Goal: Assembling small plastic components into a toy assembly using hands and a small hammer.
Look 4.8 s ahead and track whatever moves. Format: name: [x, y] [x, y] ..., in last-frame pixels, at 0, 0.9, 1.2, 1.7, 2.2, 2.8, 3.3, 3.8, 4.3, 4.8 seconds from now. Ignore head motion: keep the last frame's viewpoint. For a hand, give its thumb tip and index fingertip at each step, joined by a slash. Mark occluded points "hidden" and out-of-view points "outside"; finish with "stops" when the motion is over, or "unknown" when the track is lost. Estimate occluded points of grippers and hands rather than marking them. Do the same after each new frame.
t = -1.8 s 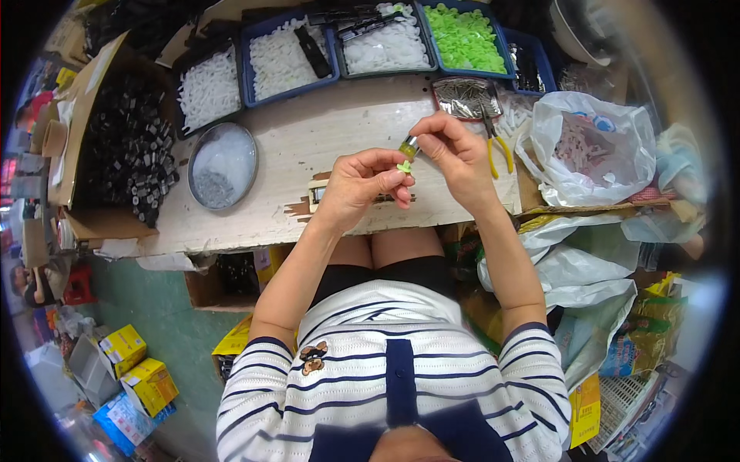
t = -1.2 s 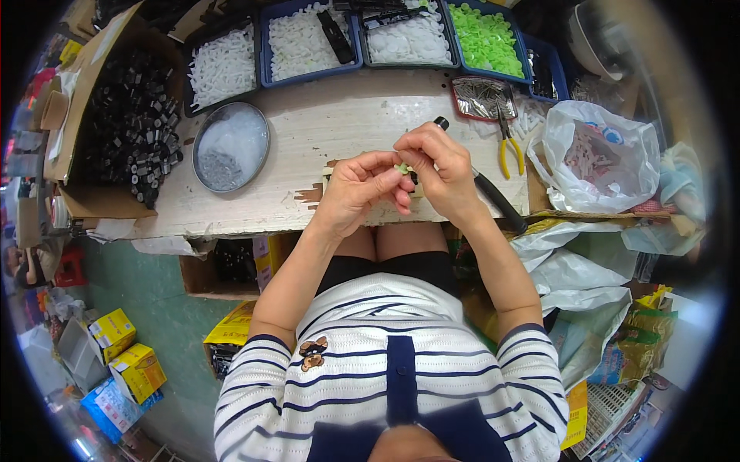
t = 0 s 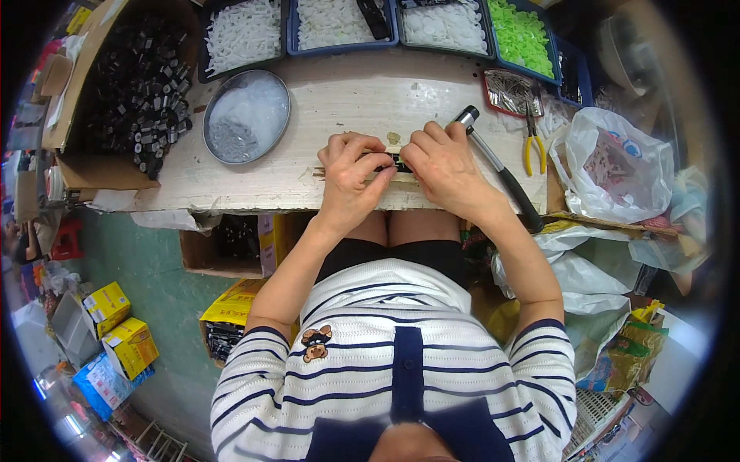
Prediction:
pale plastic lever: hidden hidden hidden hidden hidden hidden hidden [489, 144] [414, 143] [417, 157]
small white plastic piece: hidden hidden hidden hidden [243, 15] [226, 138] [234, 130] [246, 128] [382, 143] [405, 158]
left hand: [393, 173]/[389, 166] [391, 173]/[389, 167] [392, 169]/[387, 152] [293, 68]/[281, 54] [248, 18]/[242, 16] [230, 144]/[227, 137] [234, 130]/[234, 126] [252, 133]/[251, 124] [370, 155]/[371, 139] [389, 160]/[396, 149]
right hand: [421, 167]/[413, 159] [414, 168]/[411, 163] [544, 120]/[545, 111] [587, 174]/[591, 159] [599, 161]/[603, 165] [594, 161]/[601, 163] [618, 158]/[621, 153] [496, 150]/[497, 138] [417, 149]/[420, 141] [420, 164]/[419, 153]

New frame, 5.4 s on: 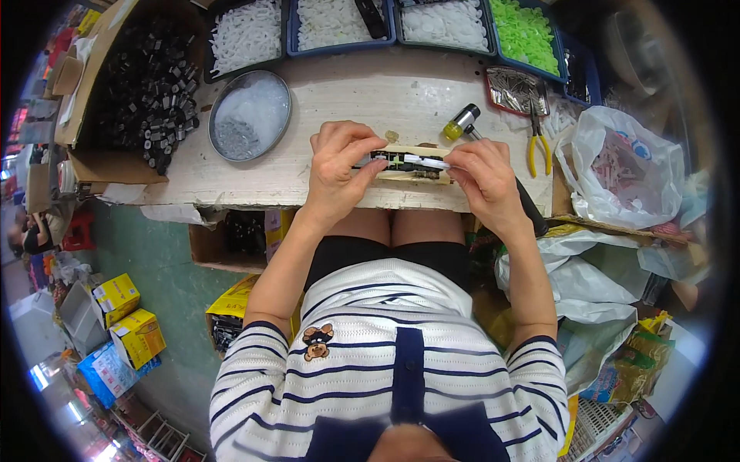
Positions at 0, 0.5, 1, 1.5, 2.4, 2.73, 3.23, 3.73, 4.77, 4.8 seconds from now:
long black plastic cover: hidden hidden hidden hidden hidden hidden outside [431, 142] [377, 159] [377, 158]
left hand: [383, 165]/[384, 144] [397, 170]/[394, 147] [395, 171]/[395, 163] [389, 170]/[389, 166] [389, 172]/[389, 168] [389, 171]/[389, 167] [394, 172]/[394, 165] [407, 179]/[402, 152] [351, 173]/[346, 140] [353, 173]/[348, 138]
right hand: [454, 172]/[454, 161] [446, 169]/[442, 159] [449, 171]/[437, 161] [443, 178]/[430, 171] [573, 80]/[584, 81] [574, 63]/[584, 60] outside [448, 150]/[456, 106] [390, 170]/[370, 142] [390, 170]/[370, 142]

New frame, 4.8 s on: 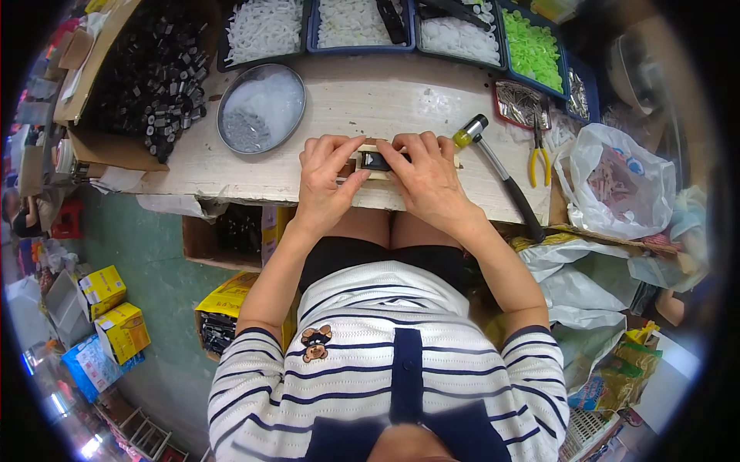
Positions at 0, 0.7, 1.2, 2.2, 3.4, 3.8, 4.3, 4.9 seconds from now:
small hammer with yellow tip: [503, 174] [508, 176] [506, 201] [485, 173] [510, 177] stops
yellow-handled pliers: [539, 151] [539, 151] [539, 151] [539, 151] [539, 151] [539, 151] [454, 190] [439, 212]
black plastic toy body: [393, 163] [393, 163] [393, 163] [393, 163] [427, 167] [398, 150] [395, 180] [369, 226]
long black plastic cover: [386, 161] [410, 162] [410, 162] [410, 162] [426, 165] [393, 152] [394, 179] [368, 226]
left hand: [363, 173]/[361, 138] [362, 173]/[411, 161] [366, 173]/[412, 164] [373, 168]/[397, 132] [417, 174]/[439, 150] [390, 124]/[403, 104] [401, 174]/[405, 157] [386, 191]/[399, 197]
right hand: [400, 172]/[383, 143] [487, 160]/[489, 144] [471, 182]/[474, 167] [440, 152]/[446, 150] [490, 158]/[493, 143] [532, 157]/[540, 154] [454, 206]/[456, 198] [439, 229]/[449, 217]

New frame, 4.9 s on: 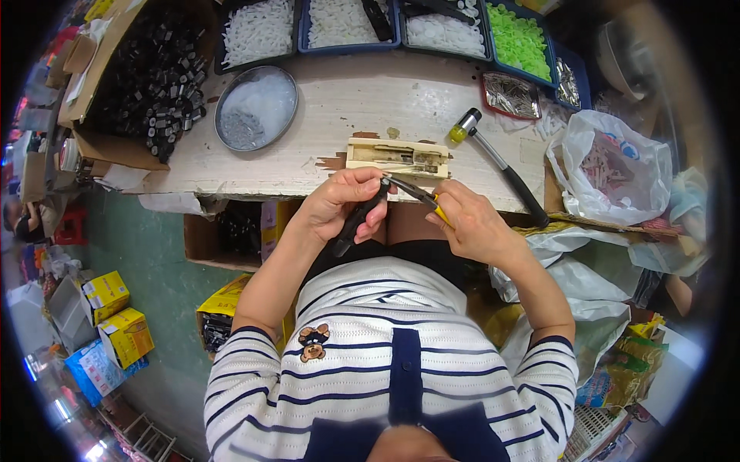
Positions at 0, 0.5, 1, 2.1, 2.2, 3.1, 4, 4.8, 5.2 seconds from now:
yellow-handled pliers: [430, 201] [526, 141] [532, 115] [531, 135] stops
black plastic toy shell: [377, 18] [377, 18] [377, 18] [391, 147] [389, 148] [388, 156] [398, 156] stops
small black and silver block: hidden hidden hidden [191, 135] [188, 136] [367, 152] stops
small white plastic gear: hidden hidden hidden hidden hidden hidden hidden [352, 18] [390, 134]
left hand: [376, 181]/[390, 187] [219, 197]/[213, 188] [214, 106]/[203, 108] [204, 145]/[196, 137] [201, 145]/[192, 137] [370, 160]/[370, 146] [369, 25]/[358, 15] [354, 20]/[360, 10] [382, 139]/[387, 127]
right hand: [432, 219]/[441, 206] [515, 148]/[526, 146] [516, 120]/[523, 113] [419, 148]/[407, 138] [419, 156]/[408, 145] [396, 162]/[394, 147] [506, 98]/[504, 94] [509, 102]/[504, 96] [415, 137]/[412, 127]

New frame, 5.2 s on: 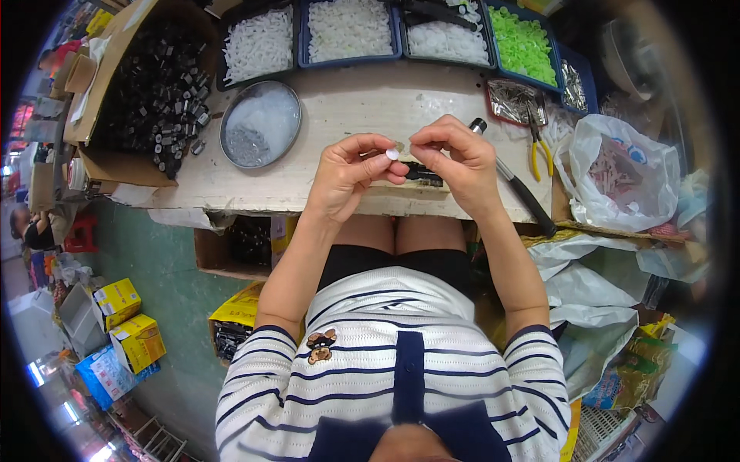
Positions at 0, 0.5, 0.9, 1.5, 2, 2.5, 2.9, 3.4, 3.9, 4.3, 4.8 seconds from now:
small white plastic gear: [392, 154] [389, 166] [383, 160] [389, 157] [383, 171] [384, 171] [385, 172] [385, 172] [385, 172] hidden hidden
small white plastic gear: hidden hidden hidden hidden hidden hidden hidden hidden hidden [411, 135] [397, 174]
thin metal pin: [408, 150] [394, 160] [389, 153] [391, 156] [385, 170] hidden hidden hidden hidden hidden hidden
thin metal pin: hidden hidden hidden hidden hidden hidden hidden hidden hidden [460, 134] [403, 158]
left hand: [385, 158]/[389, 145] [386, 170]/[392, 152] [381, 169]/[386, 148] [389, 168]/[390, 147] [378, 169]/[381, 153] [379, 169]/[382, 155] [405, 142]/[401, 124] [432, 48]/[427, 41] [425, 28]/[428, 26] [408, 123]/[411, 124] [390, 178]/[400, 168]
right hand: [417, 154]/[414, 145] [398, 167]/[397, 159] [401, 159]/[402, 154] [400, 163]/[403, 159] [398, 167]/[395, 163] [400, 174]/[389, 164] [508, 111]/[507, 101] [512, 113]/[505, 106] [513, 107]/[511, 99] [466, 132]/[465, 119] [408, 158]/[406, 148]

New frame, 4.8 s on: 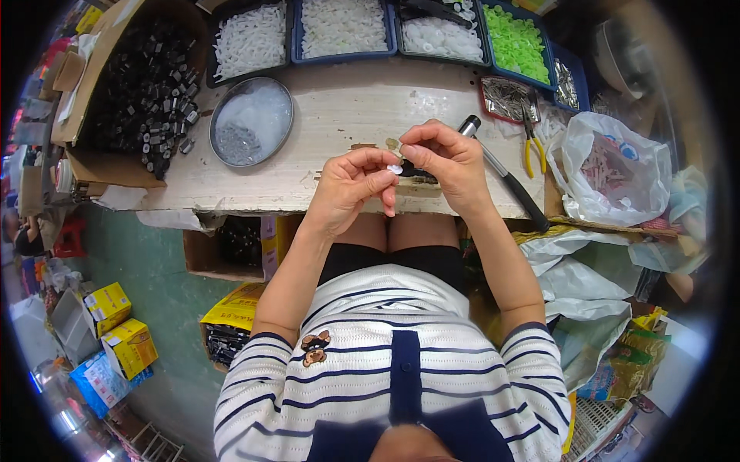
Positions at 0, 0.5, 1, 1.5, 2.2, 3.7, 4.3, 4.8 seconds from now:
small green plastic gear: hidden hidden hidden hidden hidden [451, 149] [427, 169] [418, 162]
thin metal pin: [400, 152] [398, 159] [395, 167] [397, 159] hidden hidden hidden hidden
left hand: [388, 172]/[397, 162] [384, 173]/[391, 160] [392, 175]/[397, 169] [386, 163]/[383, 148] [393, 179]/[392, 158] [452, 157]/[454, 147] [430, 178]/[430, 164] [421, 172]/[417, 161]
right hand: [406, 152]/[403, 142] [409, 152]/[408, 146] [403, 169]/[402, 163] [411, 165]/[410, 159] [427, 165]/[421, 159] [481, 142]/[478, 138] [446, 160]/[439, 155] [431, 161]/[420, 152]

